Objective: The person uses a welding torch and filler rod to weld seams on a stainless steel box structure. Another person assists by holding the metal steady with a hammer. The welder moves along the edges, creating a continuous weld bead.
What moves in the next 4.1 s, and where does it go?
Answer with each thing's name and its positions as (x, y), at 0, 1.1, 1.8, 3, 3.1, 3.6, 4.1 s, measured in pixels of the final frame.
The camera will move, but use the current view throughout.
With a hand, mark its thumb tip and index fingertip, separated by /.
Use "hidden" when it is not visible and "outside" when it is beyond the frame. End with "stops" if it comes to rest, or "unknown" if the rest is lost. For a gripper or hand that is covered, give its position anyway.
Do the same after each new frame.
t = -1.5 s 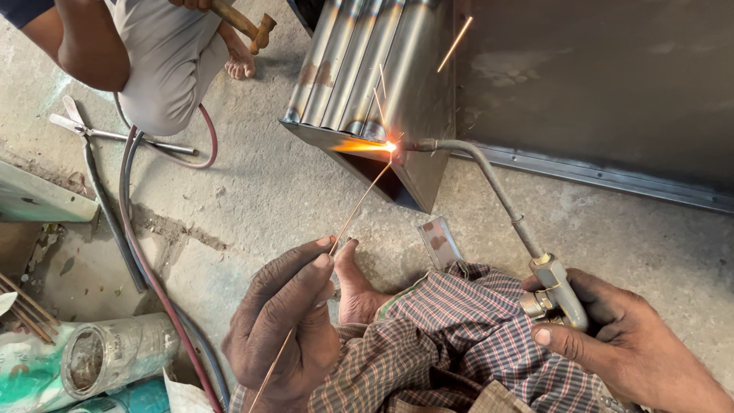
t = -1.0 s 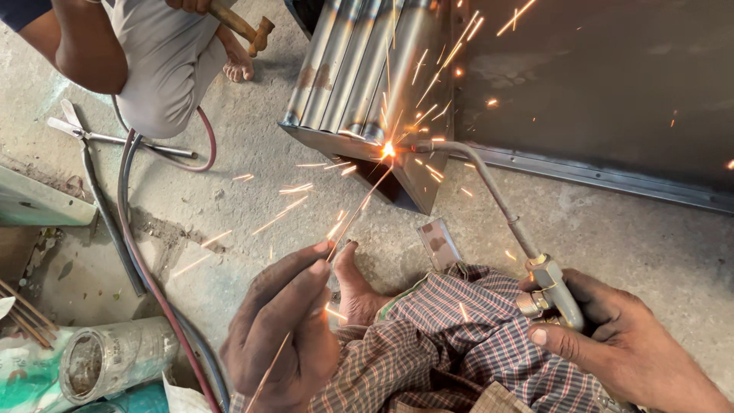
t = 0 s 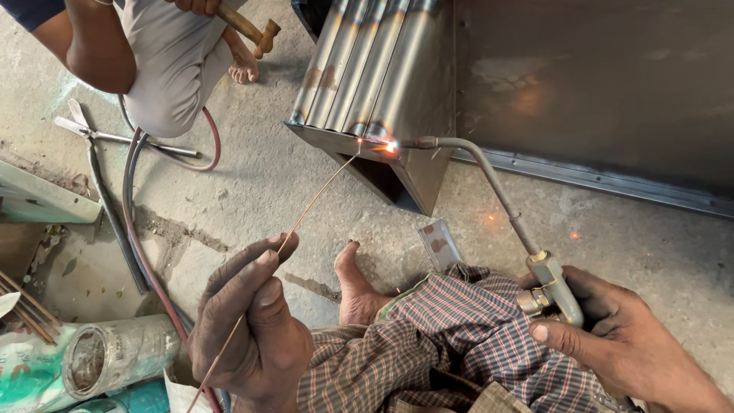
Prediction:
gas welding torch: (539, 258) (584, 278) (531, 227) (531, 230) stops
thin copper filler rod: (275, 257) (201, 249) (187, 246) (193, 246) (193, 246) (193, 252) (189, 252)
left hand: (264, 276)/(263, 258) (185, 275)/(186, 251) (191, 242)/(200, 228) (201, 238)/(209, 224) (202, 237)/(210, 223) (201, 240)/(209, 227) (198, 242)/(205, 228)
right hand: (535, 330)/(536, 292) (557, 338)/(557, 283) (531, 299)/(529, 267) (530, 300)/(525, 265) (533, 300)/(529, 274) (533, 302)/(533, 278) (527, 300)/(527, 276)

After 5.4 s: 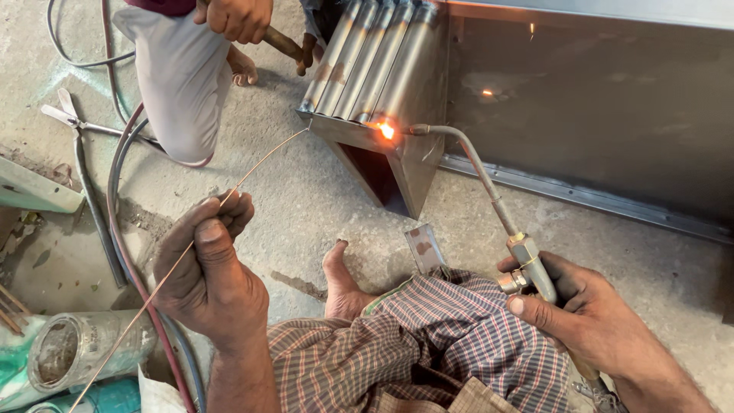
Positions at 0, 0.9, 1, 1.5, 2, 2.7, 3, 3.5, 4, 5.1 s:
gas welding torch: (516, 239) (515, 238) (516, 241) (514, 240) (513, 242) (509, 236) (508, 237) (509, 235) (553, 254) (549, 272)
thin copper filler rod: (201, 232) (199, 232) (201, 232) (201, 231) (198, 229) (195, 233) (195, 232) (191, 233) (161, 262) (118, 301)
left hand: (210, 220)/(216, 209) (210, 220)/(216, 209) (211, 222)/(218, 210) (210, 220)/(217, 211) (207, 219)/(213, 207) (205, 220)/(212, 209) (206, 221)/(212, 210) (199, 221)/(207, 211) (184, 230)/(190, 212) (136, 254)/(140, 244)
right hand: (511, 301)/(509, 278) (509, 304)/(506, 271) (509, 304)/(505, 273) (505, 304)/(507, 270) (503, 306)/(505, 275) (500, 301)/(501, 269) (503, 302)/(504, 274) (502, 301)/(505, 272) (544, 323)/(546, 286) (544, 328)/(563, 284)

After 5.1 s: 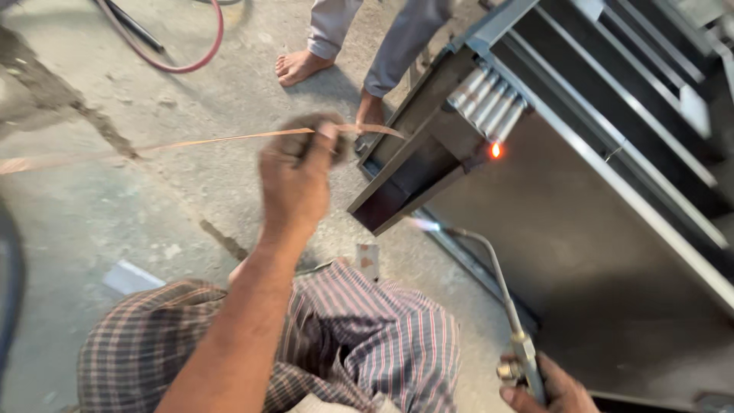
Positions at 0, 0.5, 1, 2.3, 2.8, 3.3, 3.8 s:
gas welding torch: (518, 336) (533, 334) (578, 296) (602, 86) (633, 133) (629, 170) (695, 172)
thin copper filler rod: (235, 138) (278, 101) (276, 113) (163, 122) hidden hidden hidden
left hand: (334, 128)/(342, 124) (358, 110)/(364, 106) (332, 102)/(343, 99) (237, 112)/(249, 104) unknown
right hand: (507, 367)/(513, 347) (622, 130)/(609, 122) (613, 141)/(587, 144) (531, 63)/(520, 60) (620, 255)/(633, 230) (613, 276)/(624, 243) (651, 268)/(673, 239)

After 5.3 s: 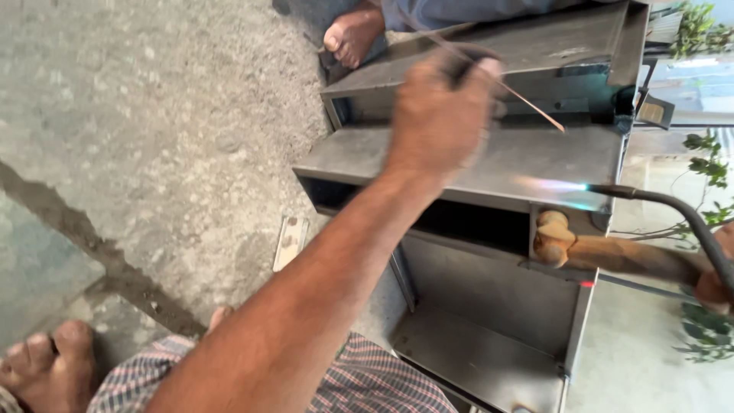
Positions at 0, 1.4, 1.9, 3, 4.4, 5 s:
gas welding torch: (718, 264) outside outside outside outside outside
thin copper filler rod: (464, 56) (439, 90) (439, 87) (435, 94) stops
left hand: (495, 59)/(502, 62) (469, 121)/(481, 126) (472, 120)/(483, 125) (470, 124)/(481, 129) stops
right hand: (694, 275)/(695, 286) (718, 278)/outside (733, 278)/outside outside outside outside

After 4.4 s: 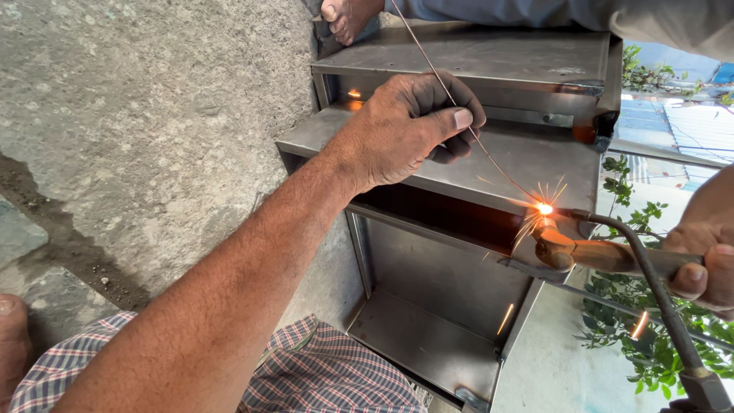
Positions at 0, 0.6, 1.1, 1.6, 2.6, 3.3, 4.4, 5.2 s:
gas welding torch: (689, 361) (685, 365) (686, 370) (679, 370) (683, 372) (684, 375) (681, 379) (672, 370)
thin copper filler rod: (436, 75) (435, 79) (436, 82) (434, 84) (436, 87) (438, 86) (448, 85) (442, 83)
left hand: (468, 113)/(477, 121) (465, 117)/(474, 125) (466, 119)/(477, 129) (466, 121)/(474, 131) (468, 129)/(476, 138) (471, 129)/(479, 138) (477, 127)/(484, 139) (473, 126)/(479, 135)
right hand: (720, 252)/(702, 277) (683, 273)/(700, 277) (667, 287)/(696, 282) (661, 286)/(694, 280) (709, 272)/(706, 286) (708, 282)/(722, 300) (698, 282)/(713, 296) (681, 277)/(702, 288)

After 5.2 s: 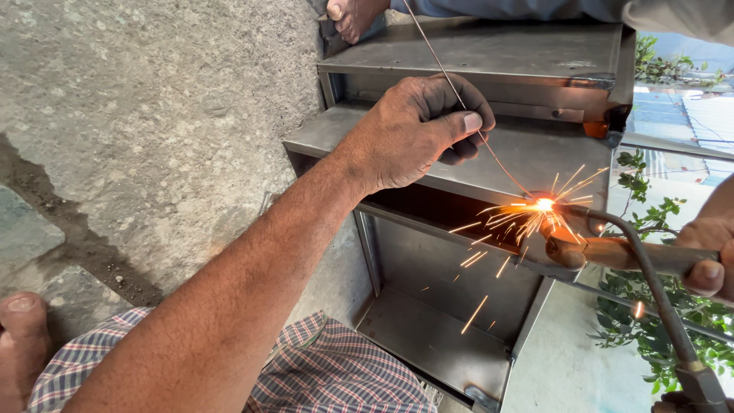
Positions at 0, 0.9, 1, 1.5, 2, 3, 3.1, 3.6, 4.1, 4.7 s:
gas welding torch: (686, 356) (695, 345) (695, 344) (702, 344) (701, 343) (692, 338) (688, 339) (680, 341) stops
thin copper filler rod: (445, 75) (445, 74) (446, 72) (441, 72) (441, 72) (453, 66) (449, 69) (456, 69) (463, 71) (463, 71)
left hand: (478, 118)/(485, 127) (480, 113)/(489, 125) (479, 113)/(487, 125) (477, 114)/(486, 123) (477, 112)/(485, 124) (483, 110)/(489, 122) (485, 112)/(491, 124) (488, 111)/(494, 123) stops
right hand: (694, 261)/(715, 272) (674, 260)/(705, 271) (679, 257)/(707, 265) (703, 230)/(720, 254) (707, 234)/(731, 247) (691, 244)/(714, 259) (658, 243)/(690, 256) (662, 243)/(686, 257) (674, 270)/(703, 272) (691, 268)/(713, 274)

